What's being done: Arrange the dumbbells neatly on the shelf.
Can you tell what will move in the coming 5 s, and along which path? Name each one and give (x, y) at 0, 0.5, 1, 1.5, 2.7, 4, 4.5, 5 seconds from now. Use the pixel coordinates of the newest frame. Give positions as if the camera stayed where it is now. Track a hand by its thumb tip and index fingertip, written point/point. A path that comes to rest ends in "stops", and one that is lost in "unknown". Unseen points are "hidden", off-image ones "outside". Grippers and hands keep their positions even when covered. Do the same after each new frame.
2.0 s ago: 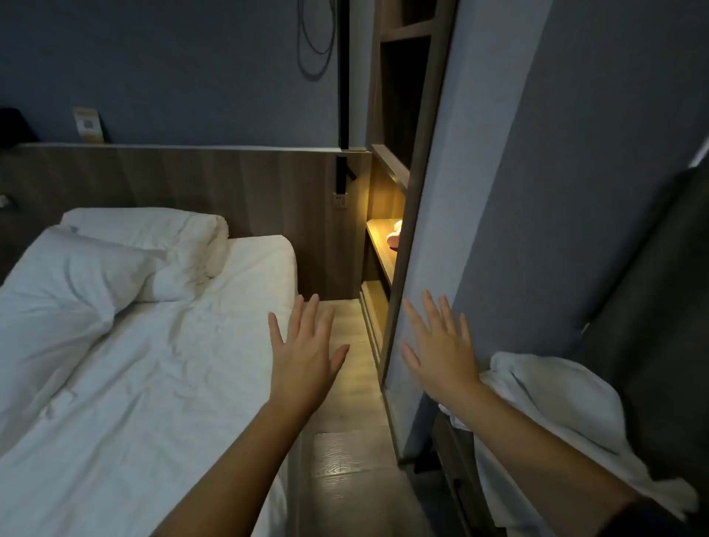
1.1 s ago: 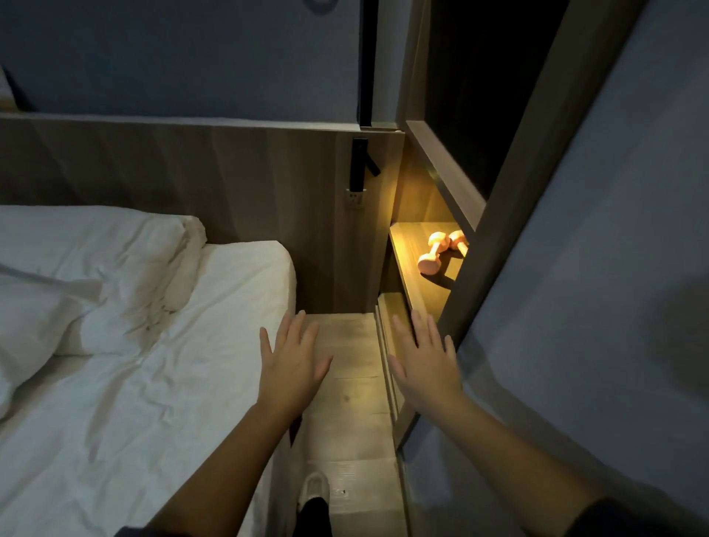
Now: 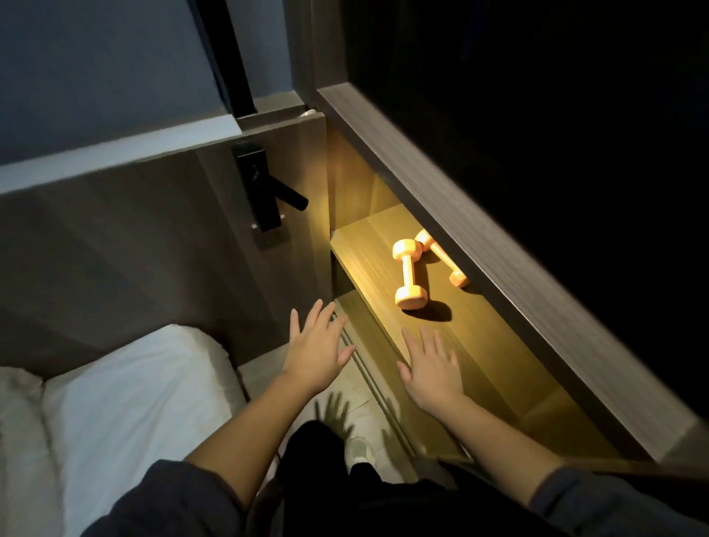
pink dumbbell: (409, 272) (409, 272) (409, 272) (409, 272) (400, 265) (394, 255) (398, 245) (399, 227)
pink dumbbell: (443, 258) (443, 258) (443, 258) (443, 258) (445, 259) (423, 281) (424, 269) (424, 263)
left hand: (352, 340)/(346, 309) (361, 318)/(371, 296) (337, 350)/(351, 328) (392, 320)/(405, 296) (390, 297)/(406, 279) (375, 277)/(389, 256) (389, 270)/(392, 249) (385, 248)/(391, 228)
right hand: (396, 360)/(406, 324) (391, 337)/(409, 311) (364, 372)/(384, 354) (410, 335)/(429, 315) (457, 295)/(463, 267) (403, 307)/(419, 288) (405, 296)/(420, 268) (405, 288)/(418, 263)

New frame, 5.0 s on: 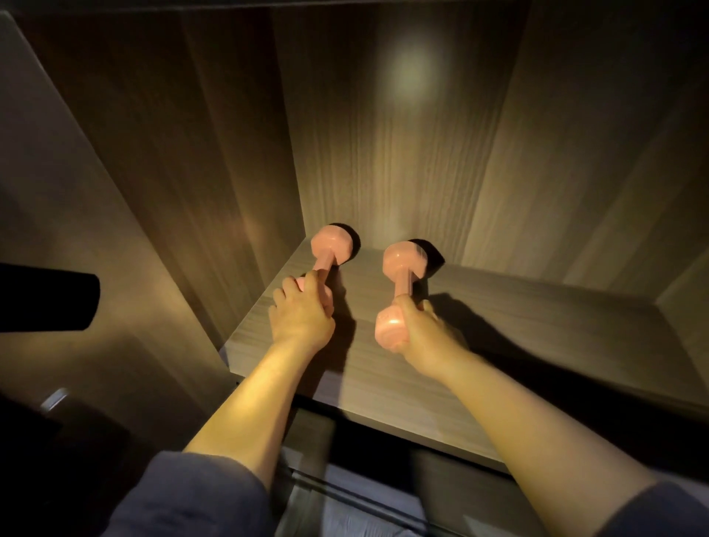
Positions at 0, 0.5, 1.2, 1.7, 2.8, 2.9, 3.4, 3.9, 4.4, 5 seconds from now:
pink dumbbell: (322, 266) (309, 253) (299, 249) stops
pink dumbbell: (402, 288) (399, 285) (394, 283) (396, 283) (364, 271) (364, 271) (347, 265) (336, 259) stops
left hand: (325, 310)/(311, 276) (302, 295)/(292, 255) (291, 275)/(280, 246) (352, 328)/(347, 290) (376, 305)/(349, 281) (376, 312)/(346, 280) (357, 309)/(342, 269) (339, 304)/(322, 263) (344, 297)/(323, 251) (340, 294)/(279, 273)
right hand: (407, 345)/(393, 294) (405, 339)/(392, 294) (402, 335)/(389, 291) (394, 340)/(406, 288) (370, 325)/(380, 303) (375, 330)/(383, 307) (379, 334)/(382, 306) stops

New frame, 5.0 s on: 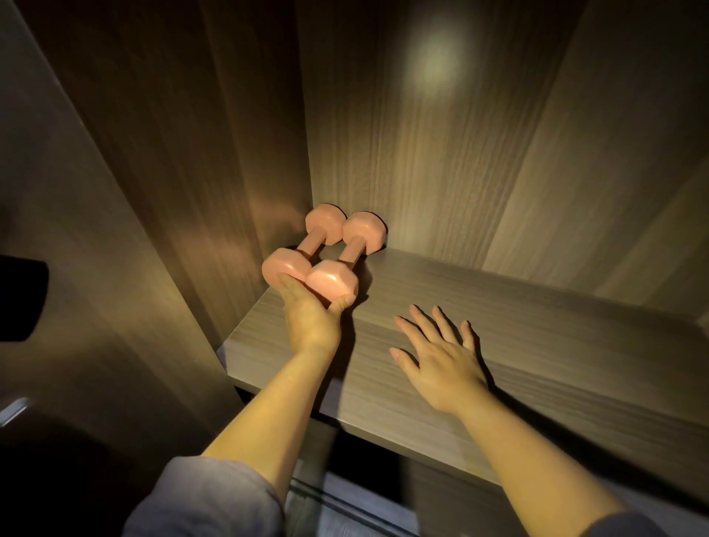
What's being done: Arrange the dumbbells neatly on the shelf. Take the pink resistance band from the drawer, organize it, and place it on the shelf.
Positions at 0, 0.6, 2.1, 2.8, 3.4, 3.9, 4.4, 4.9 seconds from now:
pink dumbbell: (350, 254) (347, 254) (423, 41) hidden hidden hidden hidden hidden
left hand: (349, 296)/(284, 269) (341, 301)/(292, 282) unknown

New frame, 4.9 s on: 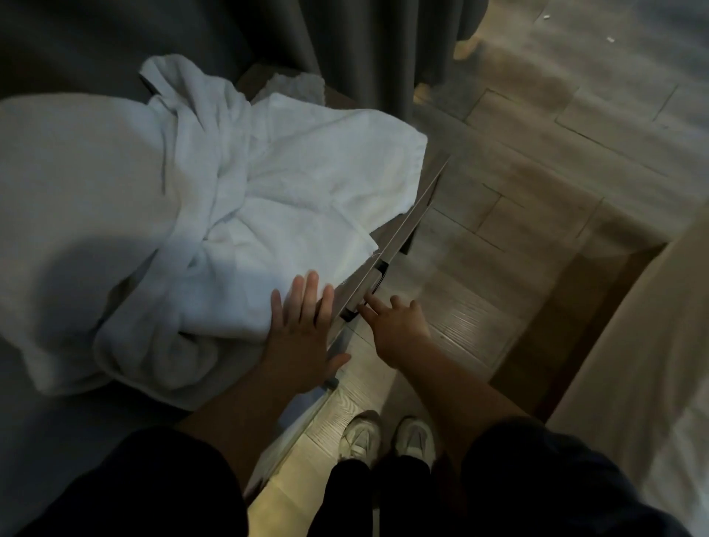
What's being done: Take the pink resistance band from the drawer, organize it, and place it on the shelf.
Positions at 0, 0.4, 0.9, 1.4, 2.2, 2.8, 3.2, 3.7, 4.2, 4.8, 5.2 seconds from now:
wooden drawer with black handle: (369, 288) (388, 302) (410, 325) (420, 337) (430, 349) stops
pink resistance band with heart-shaped handles: hidden hidden (388, 293) (388, 293) (388, 293) (388, 293) (388, 293) (401, 293) (425, 273) hidden hidden
pink resistance band with heart-shaped handles: hidden hidden (398, 274) (398, 274) (398, 274) (398, 274) (406, 279) (406, 279) (459, 286) outside hidden
left hand: (348, 349)/(319, 290) (352, 355)/(322, 286) (362, 348)/(325, 280) (361, 353)/(324, 280) (356, 351)/(324, 279) (387, 341)/(385, 334) (406, 334)/(407, 318) (426, 323)/(416, 303) (419, 291)/(420, 285) (484, 356)/(470, 334) unknown
right hand: (381, 340)/(359, 299) (413, 360)/(388, 319) (424, 348)/(440, 333) (456, 368)/(468, 352) (479, 387)/(495, 370) (441, 332)/(447, 285) (439, 302)/(440, 283) (441, 299)/(446, 291) (474, 289)/(467, 281) (646, 274)/(644, 282) unknown

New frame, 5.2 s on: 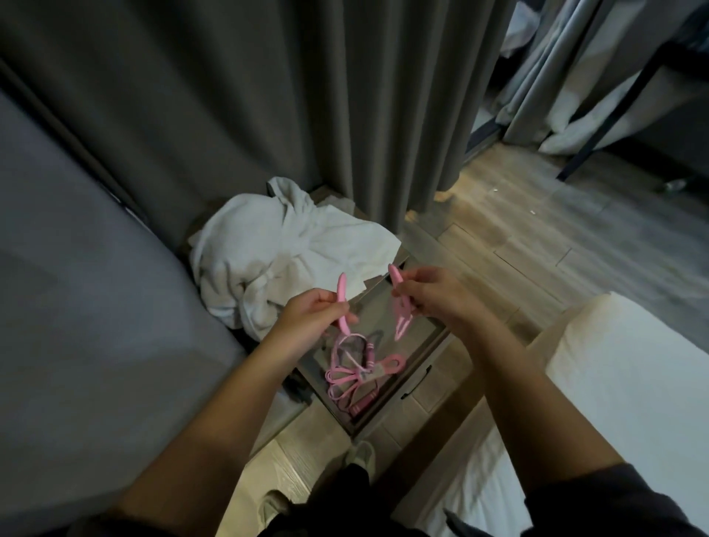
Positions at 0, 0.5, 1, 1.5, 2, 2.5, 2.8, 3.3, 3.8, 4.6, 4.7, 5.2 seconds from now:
pink resistance band with heart-shaped handles: (343, 314) (276, 433) outside outside outside outside outside outside outside outside outside outside
pink resistance band with heart-shaped handles: (401, 307) (321, 408) outside outside outside outside outside outside outside outside outside outside
left hand: (345, 307)/(347, 309) (281, 380)/(281, 389) outside outside outside outside outside outside outside outside outside outside
right hand: (396, 288)/(393, 288) (321, 328)/(333, 346) outside outside outside outside outside outside outside outside outside outside

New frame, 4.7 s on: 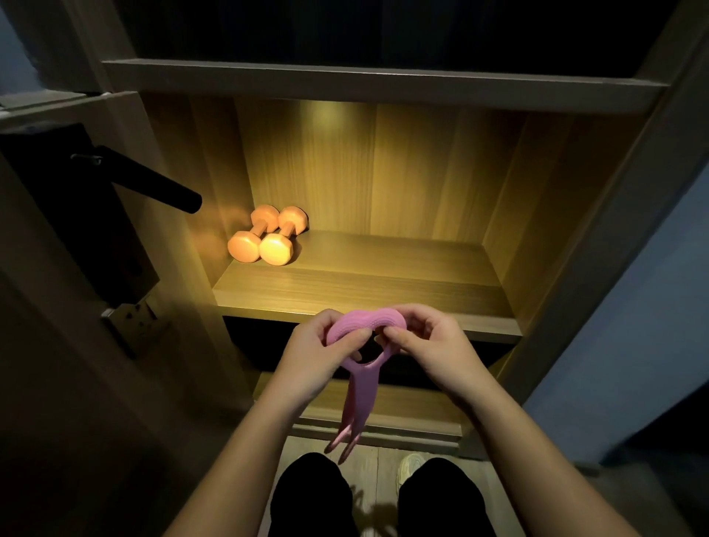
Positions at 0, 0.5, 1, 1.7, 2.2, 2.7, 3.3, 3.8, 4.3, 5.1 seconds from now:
pink resistance band with heart-shaped handles: (360, 387) (357, 401) (361, 385) (384, 395) (380, 395) (382, 397) (388, 359) (374, 372) (396, 308) (386, 320)
pink resistance band with heart-shaped handles: (368, 386) (369, 401) (374, 385) (390, 395) (386, 395) (389, 398) (395, 359) (383, 374) (402, 310) (390, 325)
left hand: (368, 332)/(360, 333) (351, 324)/(355, 332) (364, 308)/(367, 291) (378, 306)/(386, 312) (383, 311)/(387, 297) (385, 299)/(394, 293) (385, 300)/(398, 316) (429, 316)/(414, 304) (408, 318)/(404, 298) (355, 345)/(345, 341)
right hand: (385, 333)/(379, 316) (389, 326)/(376, 300) (396, 321)/(390, 289) (411, 321)/(398, 293) (401, 315)/(393, 311) (401, 312)/(401, 309) (401, 275)/(403, 279) (412, 255)/(422, 268) (441, 238)/(448, 250) (480, 274)/(481, 284)

